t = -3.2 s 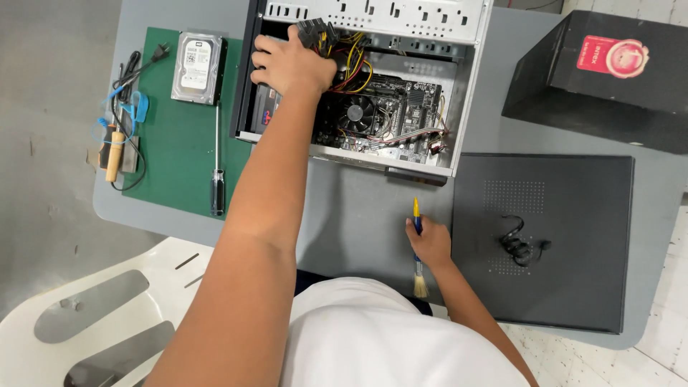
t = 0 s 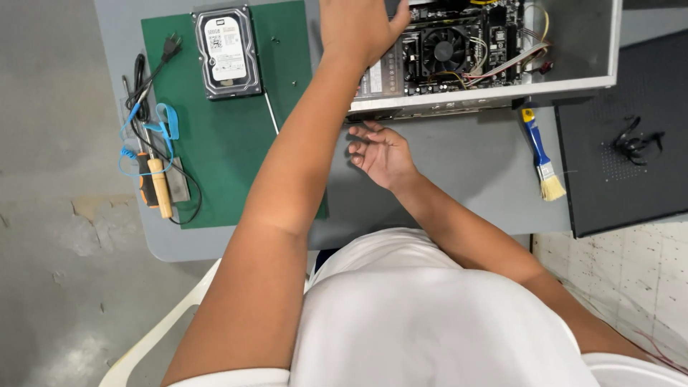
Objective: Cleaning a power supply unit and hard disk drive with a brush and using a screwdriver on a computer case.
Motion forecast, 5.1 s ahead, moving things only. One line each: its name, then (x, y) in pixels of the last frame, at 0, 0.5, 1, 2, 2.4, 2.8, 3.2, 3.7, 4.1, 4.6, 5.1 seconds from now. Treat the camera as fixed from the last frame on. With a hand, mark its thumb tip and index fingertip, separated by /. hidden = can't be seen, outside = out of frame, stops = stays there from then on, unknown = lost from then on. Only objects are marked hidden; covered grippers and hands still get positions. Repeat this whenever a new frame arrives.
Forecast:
long black-handled screwdriver: (274, 124) (274, 124) (274, 124) (306, 166) (327, 202) (320, 211) (337, 227) (442, 271) (449, 300) (451, 309) (458, 312)
black power supply unit: hidden (381, 90) (405, 172) stops
open computer case: (473, 43) (474, 48) (475, 93) stops
right hand: (370, 139)/(369, 126) (379, 166)/(381, 149) (424, 215)/(417, 208) (404, 276)/(399, 273) (405, 285)/(399, 283) (407, 279)/(402, 279) (410, 281)/(406, 267) (454, 311)/(452, 284) (468, 317)/(463, 292) (472, 318)/(468, 292) (478, 324)/(469, 296)

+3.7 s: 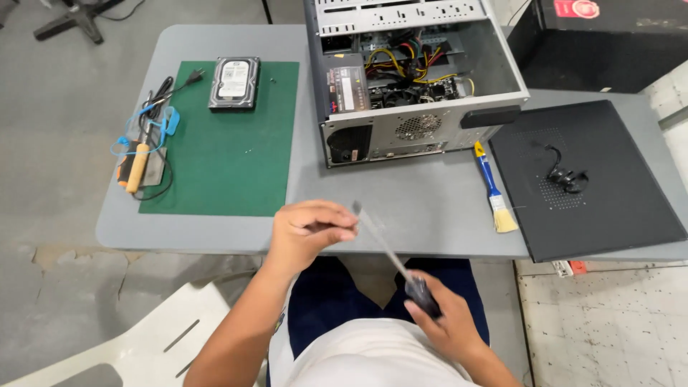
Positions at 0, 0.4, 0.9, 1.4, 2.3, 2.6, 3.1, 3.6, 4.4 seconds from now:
long black-handled screwdriver: (398, 263) (399, 280) (402, 293) (412, 293) (385, 182) (370, 173) (360, 158) (361, 163) (347, 164)
black power supply unit: (346, 91) (346, 91) (346, 91) (346, 91) (345, 88) (346, 83) (348, 89) (352, 98) (354, 105)
left hand: (354, 235)/(348, 224) (344, 245)/(342, 234) (344, 262)/(346, 255) (356, 266)/(358, 258) (376, 76)/(364, 77) (369, 89)/(361, 89) (342, 74)/(360, 59) (385, 82)/(358, 49) (369, 64)/(356, 64)
right hand: (409, 300)/(407, 273) (428, 318)/(422, 289) (434, 326)/(428, 292) (439, 326)/(430, 297) (357, 209)/(365, 207) (347, 205)/(354, 199) (341, 191)/(345, 185) (335, 196)/(341, 191) (325, 198)/(331, 191)

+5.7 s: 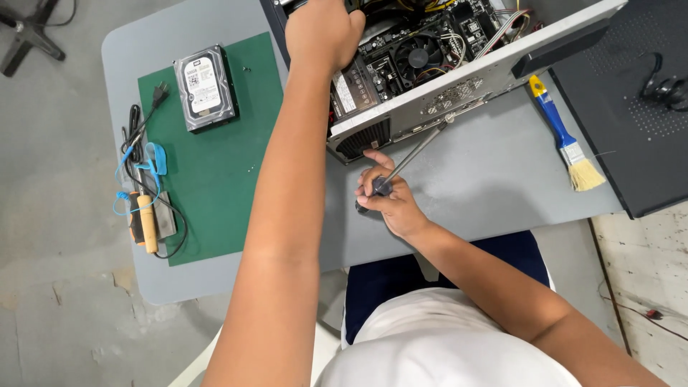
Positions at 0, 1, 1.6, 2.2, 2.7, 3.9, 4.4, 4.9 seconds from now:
long black-handled screwdriver: (400, 168) (433, 217) (428, 198) (428, 203) (435, 207) (441, 214) (435, 205) (432, 210)
left hand: (348, 17)/(337, 24) (347, 6)/(341, 23) (349, 9)/(344, 25) (346, 8)/(348, 22) (336, 26)/(344, 31) (348, 6)/(339, 30) stops
right hand: (360, 199)/(370, 194) (451, 253)/(452, 227) (439, 236)/(447, 210) (436, 247)/(448, 211) (448, 250)/(462, 213) (473, 242)/(458, 244) (448, 253)/(467, 237) (440, 265)/(460, 243)

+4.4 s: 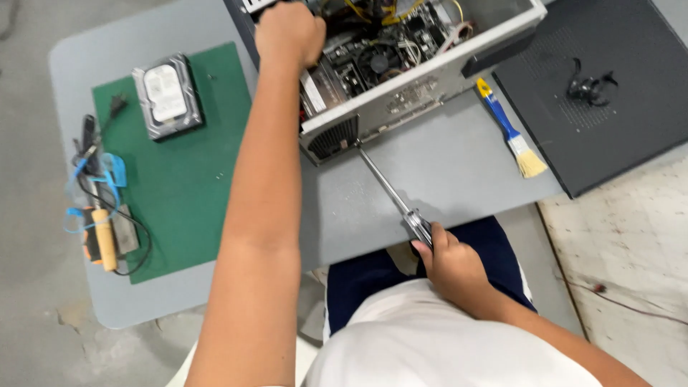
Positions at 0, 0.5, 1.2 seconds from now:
long black-handled screwdriver: (401, 204) (399, 210) (428, 223)
black power supply unit: (320, 88) (317, 91) (310, 99)
left hand: (310, 23)/(301, 46) (307, 27)/(303, 47) (325, 97)/(318, 48)
right hand: (416, 248)/(432, 232) (410, 261)/(426, 238) (451, 265)/(459, 242)

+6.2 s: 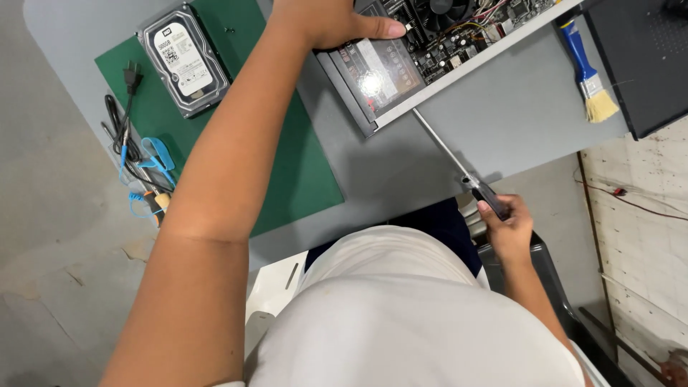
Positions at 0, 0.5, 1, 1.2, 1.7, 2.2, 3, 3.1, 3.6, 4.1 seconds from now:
long black-handled screwdriver: (462, 169) (451, 175) (458, 186) (474, 177) (465, 181) (455, 186) (468, 195) (497, 194) outside (469, 173)
black power supply unit: hidden hidden hidden (375, 69) (380, 70) (374, 71) (368, 73) (369, 66) (371, 77) (364, 100)
open computer case: (430, 27) (430, 27) (430, 27) (430, 27) (430, 27) (430, 27) (430, 27) (430, 27) outside outside
right hand: (481, 201)/(487, 204) (479, 197)/(472, 211) (480, 206)/(461, 222) (477, 213)/(485, 206) (465, 214)/(461, 214) (462, 210)/(449, 220) (486, 211)/(475, 229) (507, 229)/(508, 232) (588, 179)/(603, 174) (493, 177)/(485, 156)

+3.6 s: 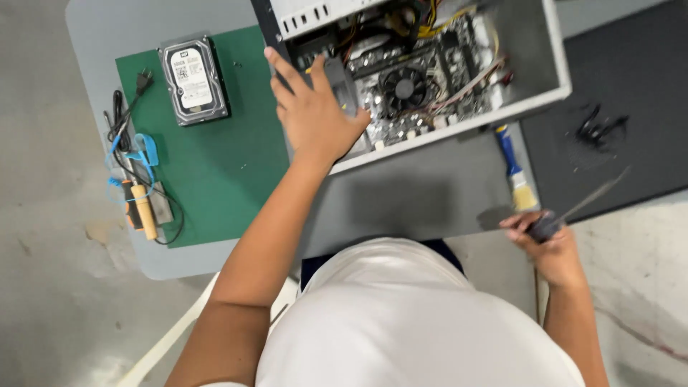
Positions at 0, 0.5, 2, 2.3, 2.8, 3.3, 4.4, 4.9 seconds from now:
blue and yellow paintbrush: (513, 169) (513, 169) (679, 202) (678, 166) (600, 162) (568, 161) (629, 139) (550, 175)
long black-handled screwdriver: (575, 209) (409, 207) (419, 197) stops
hard disk drive: (193, 81) (193, 81) (190, 71) (194, 114) (388, 108) (428, 109) stops
black power supply unit: (335, 113) (327, 130) (324, 141) stops
left hand: (364, 107)/(317, 57) (346, 133)/(312, 82) (229, 89)/(171, 85) (189, 155)/(219, 103) (380, 177)/(368, 113) (397, 178)/(404, 118) (400, 187)/(408, 125) (397, 184)/(401, 121)
right hand: (509, 234)/(519, 232) (441, 220)/(437, 202) (676, 157)/(674, 176) outside (599, 165)/(570, 139) (551, 120)/(526, 147) (591, 94)/(551, 115) (496, 151)/(503, 154)

